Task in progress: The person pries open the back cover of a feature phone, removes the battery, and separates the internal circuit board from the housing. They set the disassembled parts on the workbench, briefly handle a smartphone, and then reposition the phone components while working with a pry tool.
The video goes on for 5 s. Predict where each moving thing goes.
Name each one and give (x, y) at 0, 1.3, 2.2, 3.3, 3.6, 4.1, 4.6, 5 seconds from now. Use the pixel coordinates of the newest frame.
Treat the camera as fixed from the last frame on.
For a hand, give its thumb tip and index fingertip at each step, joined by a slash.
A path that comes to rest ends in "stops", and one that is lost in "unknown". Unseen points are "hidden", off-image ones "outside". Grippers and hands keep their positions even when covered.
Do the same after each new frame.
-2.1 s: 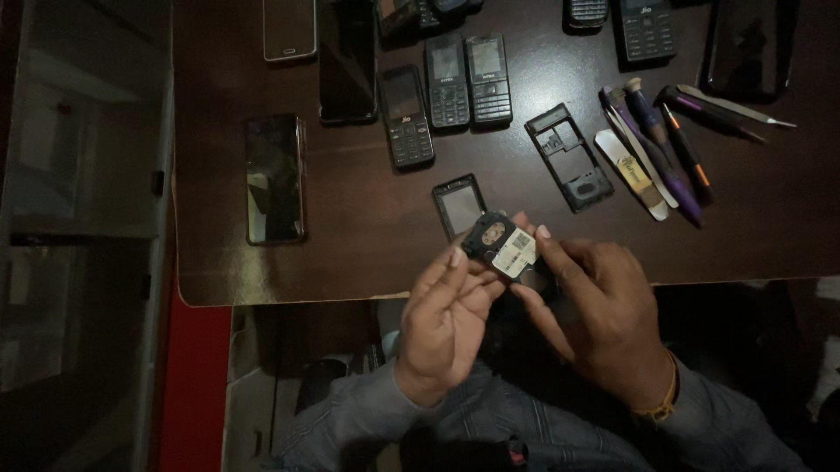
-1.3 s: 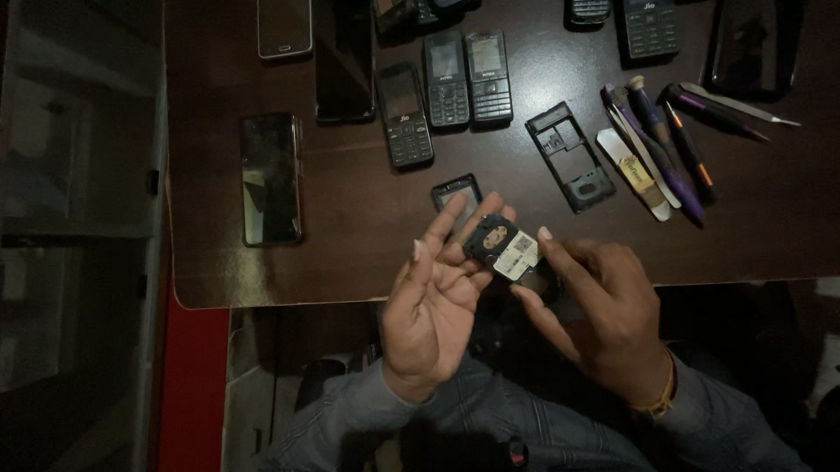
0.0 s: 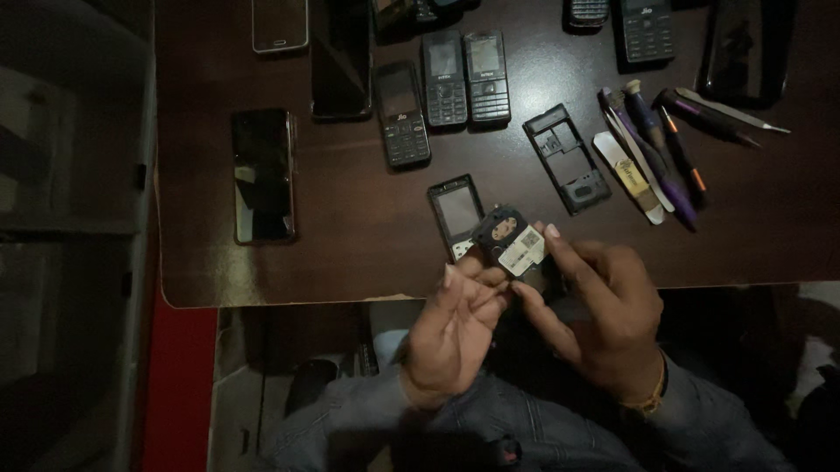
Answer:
feature phone circuit board with white label: (522, 253) (538, 248) (519, 288) (521, 305) (494, 301) (506, 313) (486, 313) (498, 313)
left hand: (443, 260)/(495, 263) (490, 274)/(515, 252) (493, 291)/(495, 251) (508, 309)/(510, 261) (485, 281)/(492, 242) (502, 293)/(513, 264) (485, 290)/(498, 256) (494, 293)/(511, 260)
right hand: (524, 292)/(548, 233) (533, 286)/(563, 231) (540, 303)/(528, 284) (554, 312)/(554, 270) (611, 241)/(621, 212) (628, 207)/(639, 198) (615, 205)/(630, 201) (611, 209)/(629, 182)

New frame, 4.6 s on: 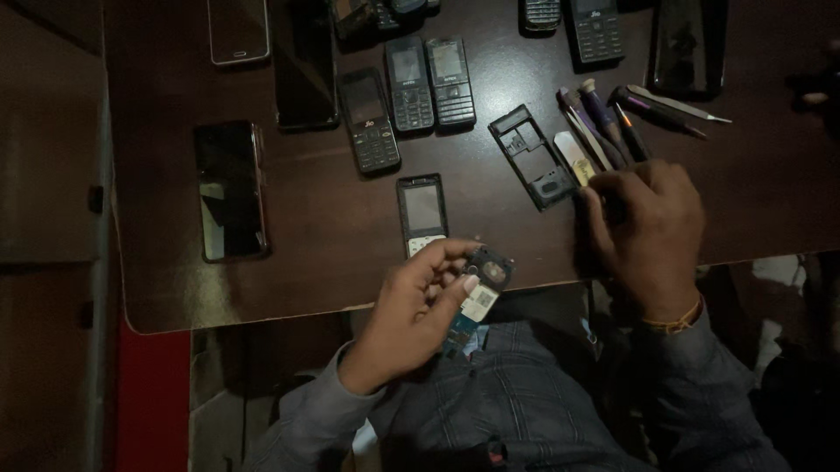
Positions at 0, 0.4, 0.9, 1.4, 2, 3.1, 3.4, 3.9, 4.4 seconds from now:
feature phone circuit board with white label: (476, 303) (486, 303) (477, 285) (475, 278) (475, 268) (507, 244) (525, 232) (526, 258) (529, 314)
black smartphone with lit screen: hidden hidden hidden hidden hidden hidden outside (739, 107) (496, 175)
left hand: (473, 281)/(483, 247) (482, 283)/(496, 250) (492, 283)/(493, 230) (501, 304)/(483, 215) (488, 287)/(485, 224) (512, 268)/(500, 206) (530, 253)/(506, 190) (700, 186)/(687, 149) (484, 225)/(472, 210)
right hand: (589, 191)/(602, 187) (585, 195)/(600, 168) (587, 186)/(596, 169) (586, 181)/(597, 169) (671, 150)/(696, 133) (796, 42)/(810, 39) (797, 42)/(801, 42) (684, 162)/outside (658, 229)/(744, 132)

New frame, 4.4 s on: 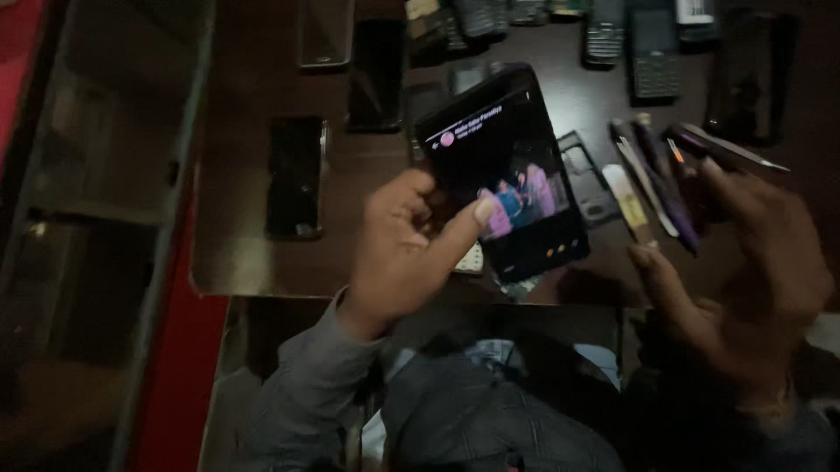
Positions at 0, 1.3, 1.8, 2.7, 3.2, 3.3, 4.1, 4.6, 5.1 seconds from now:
feature phone circuit board with white label: (520, 282) (520, 282) (520, 282) (520, 282) (474, 212) (474, 207) (491, 196) (497, 231) (558, 224)
black smartphone with lit screen: (501, 177) (444, 214) (615, 242) outside outside (839, 183) hidden hidden hidden
left hand: (486, 215)/(480, 203) (424, 259)/(416, 250) (601, 258)/(577, 257) (669, 358)/(662, 290) (500, 296)/(495, 252) (503, 286)/(495, 245) (522, 246)/(502, 221) (525, 257)/(513, 222) (531, 285)/(540, 263)
right hand: (637, 241)/(703, 164) (592, 267)/(605, 217) (584, 307)/(671, 216) (781, 264)/(825, 264) (797, 205)/(796, 214) (791, 198)/(791, 209) (727, 277)/(749, 264) (594, 245)/(600, 222) (583, 299)/(580, 227)

